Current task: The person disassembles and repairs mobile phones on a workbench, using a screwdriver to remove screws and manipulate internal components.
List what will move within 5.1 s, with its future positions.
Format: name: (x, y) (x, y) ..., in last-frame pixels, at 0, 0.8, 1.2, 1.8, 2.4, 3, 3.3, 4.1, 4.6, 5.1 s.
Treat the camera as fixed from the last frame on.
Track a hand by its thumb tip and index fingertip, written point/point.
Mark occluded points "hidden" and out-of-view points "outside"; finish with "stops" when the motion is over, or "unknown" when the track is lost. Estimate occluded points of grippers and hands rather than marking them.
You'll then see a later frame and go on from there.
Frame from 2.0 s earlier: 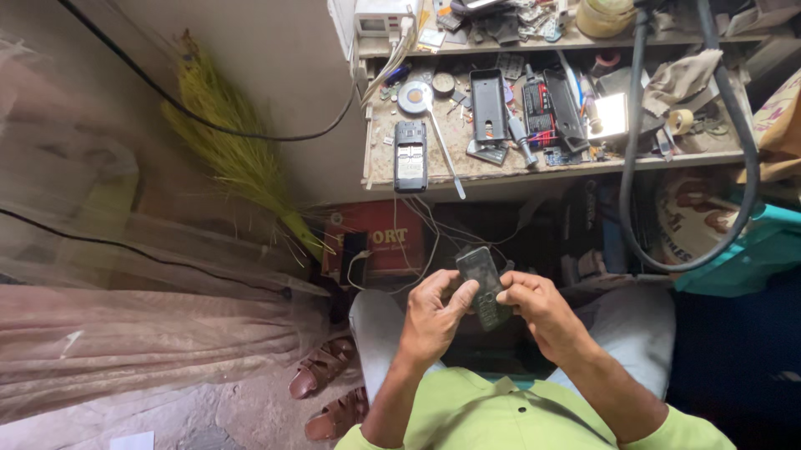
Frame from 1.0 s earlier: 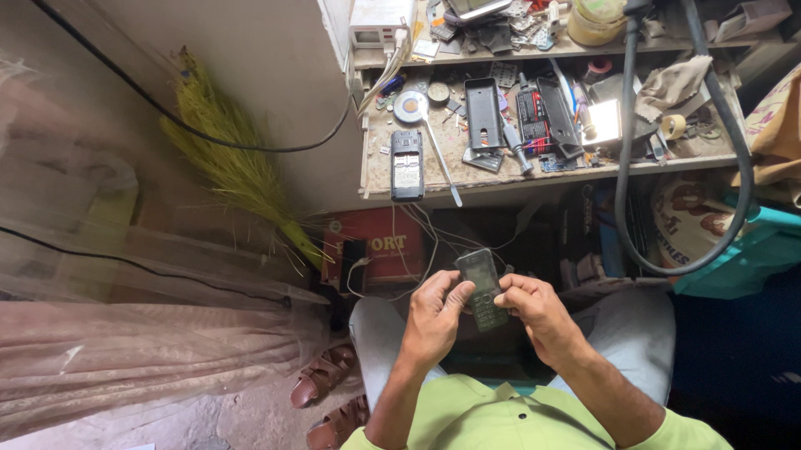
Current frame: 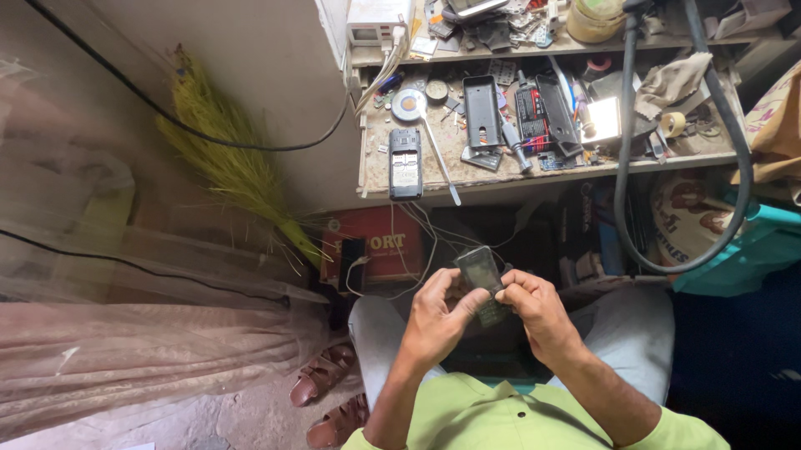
black keypad phone: (481, 286) (477, 290) (479, 286) (478, 286) (478, 287) (479, 287) (479, 288) (479, 287) (479, 287) (454, 272)
left hand: (486, 293)/(477, 280) (474, 262)/(464, 282) (474, 286)/(475, 300) (473, 285)/(468, 300) (474, 287)/(472, 297) (473, 287)/(475, 293) (475, 287)/(472, 294) (475, 288)/(475, 292) (477, 289)/(476, 292) (447, 273)/(455, 256)
right hand: (499, 293)/(497, 295) (494, 298)/(491, 302) (494, 293)/(492, 300) (495, 295)/(490, 298) (494, 295)/(487, 297) (494, 295)/(488, 298) (495, 294)/(488, 298) (495, 295)/(486, 297) (496, 295)/(487, 297) (473, 298)/(478, 283)

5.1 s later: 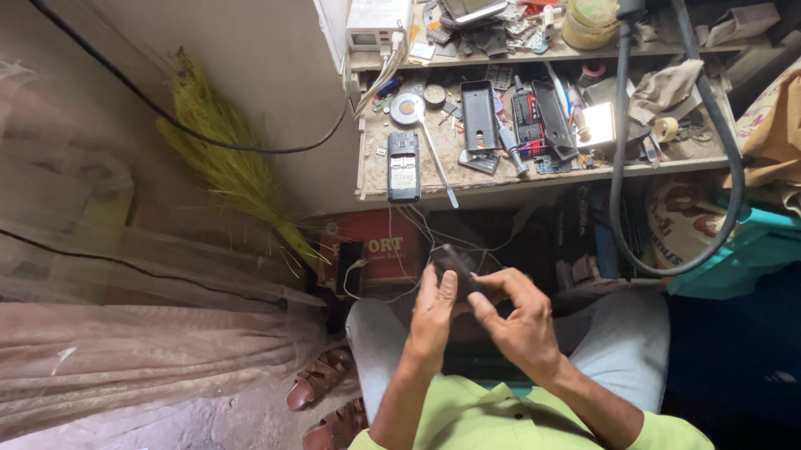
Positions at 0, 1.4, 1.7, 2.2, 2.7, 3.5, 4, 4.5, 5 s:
black keypad phone: (456, 274) (453, 294) (455, 299) (450, 290) (449, 291) (446, 301) (443, 290) (445, 293) (446, 301)
thin metal pry tool: (437, 161) (437, 161) (437, 161) (437, 161) (437, 161) (437, 161) (451, 137) (504, 232) (497, 247)
left hand: (449, 274)/(457, 258) (429, 275)/(472, 288) (435, 279)/(476, 296) (423, 268)/(464, 262) (420, 271)/(461, 267) (461, 337)/(454, 277) (456, 325)/(449, 268) (462, 326)/(455, 273) (462, 334)/(457, 287)
right hand: (474, 300)/(479, 284) (460, 302)/(459, 287) (456, 309)/(465, 294) (479, 290)/(483, 284) (497, 299)/(493, 287) (538, 192)/(537, 179) (458, 160)/(461, 137) (468, 270)/(464, 259) (465, 281)/(463, 272)

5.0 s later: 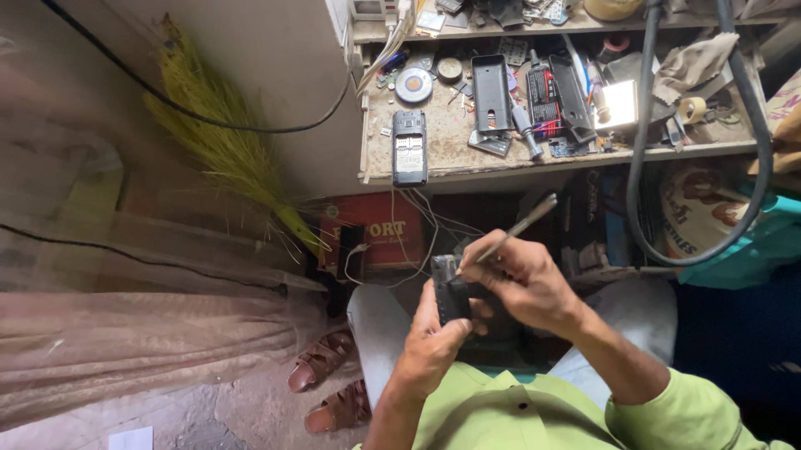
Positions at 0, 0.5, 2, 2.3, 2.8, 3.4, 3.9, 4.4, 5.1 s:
black keypad phone: (451, 291) (465, 294) (459, 309) (461, 312) (466, 311) (460, 314) (458, 312) (462, 318) (463, 317)
thin metal pry tool: (506, 236) (514, 225) (507, 291) (505, 299) (498, 315) (497, 324) (493, 327) (493, 335) (490, 350)
left hand: (467, 325)/(462, 277) (477, 330)/(470, 267) (449, 302)/(440, 257) (459, 315)/(449, 265) (463, 316)/(452, 267) (436, 324)/(451, 268) (449, 316)/(444, 264) (465, 323)/(458, 278) (453, 312)/(459, 277)
right hand: (472, 271)/(470, 263) (502, 249)/(488, 248) (488, 332)/(484, 312) (487, 334)/(485, 312) (476, 344)/(483, 302) (477, 356)/(483, 307) (473, 358)/(482, 306) (475, 358)/(481, 311) (471, 365)/(483, 313)

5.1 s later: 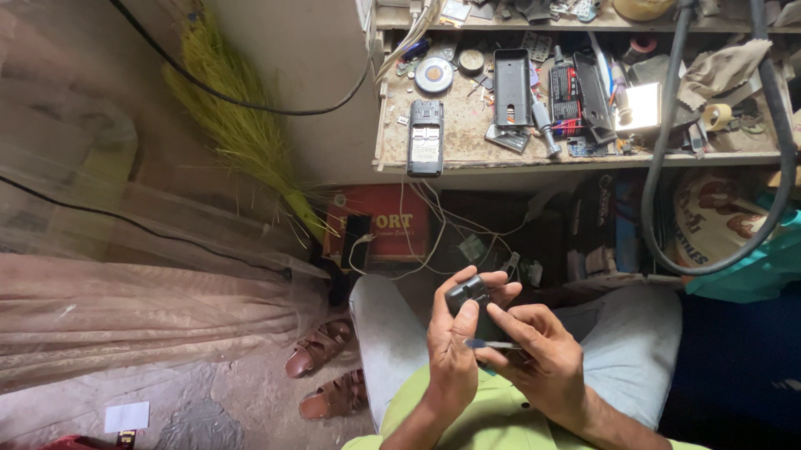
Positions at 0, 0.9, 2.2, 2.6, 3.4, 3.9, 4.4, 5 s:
black keypad phone: (474, 309) (486, 309) (491, 297) stops
thin metal pry tool: (498, 345) (524, 297) (514, 272) stops
left hand: (466, 303)/(473, 269) (485, 314)/(483, 295) (484, 300)/(488, 287) (481, 300)/(483, 280) stops
right hand: (479, 358)/(495, 306) (492, 332)/(498, 322) (506, 306)/(497, 302) stops

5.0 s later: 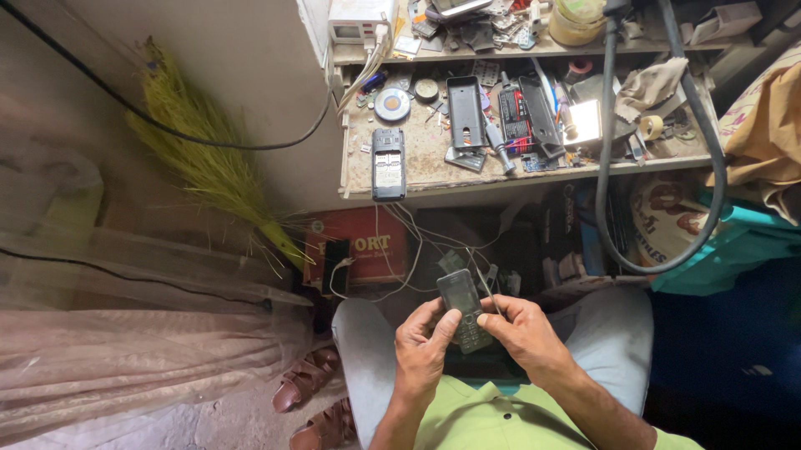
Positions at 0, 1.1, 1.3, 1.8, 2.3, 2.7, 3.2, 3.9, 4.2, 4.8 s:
black keypad phone: (466, 310) (466, 311) (466, 311) (466, 311) (466, 311) (465, 311) (463, 311) (462, 309) (462, 308) (440, 321)
thin metal pry tool: (484, 286) (485, 286) (485, 285) (485, 285) (485, 285) (484, 284) (484, 284) (483, 284) (483, 284) (532, 50)
left hand: (456, 315)/(457, 296) (458, 316)/(459, 297) (458, 316)/(459, 297) (458, 316)/(459, 297) (457, 316)/(458, 297) (456, 316)/(458, 297) (456, 316)/(455, 296) (455, 314)/(455, 296) (453, 314)/(455, 295) (431, 323)/(433, 309)
right hand: (480, 319)/(467, 314) (482, 319)/(470, 314) (482, 318)/(469, 314) (483, 318)/(470, 314) (481, 318)/(470, 314) (481, 319)/(469, 313) (478, 320)/(468, 313) (479, 319)/(467, 312) (478, 319)/(467, 310) (527, 48)/(531, 24)

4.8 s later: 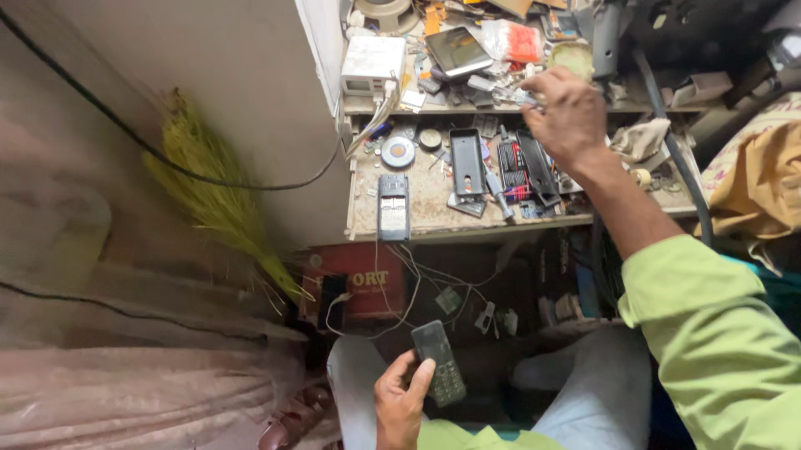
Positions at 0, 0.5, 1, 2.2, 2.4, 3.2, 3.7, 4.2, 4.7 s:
black keypad phone: (438, 363) (429, 364) (431, 360) (431, 352) (458, 360) (495, 348) (501, 322) (494, 308) (499, 325)
thin metal pry tool: (526, 105) (507, 85) (515, 87) (481, 170) stops
left hand: (430, 365)/(432, 350) (421, 366)/(421, 352) (423, 363)/(424, 350) (424, 357)/(430, 343) (450, 364)/(453, 349) (335, 337)/(332, 334) (316, 319)/(303, 338) (328, 324)/(314, 335) (348, 310)/(342, 308)
right hand: (521, 107)/(525, 86) (526, 83)/(517, 72) (526, 103)/(523, 92) (450, 346)/(441, 328) (469, 368)/(461, 363) (501, 334)/(479, 335) (511, 316)/(488, 319) (501, 295)/(486, 309) (500, 328)/(485, 319)

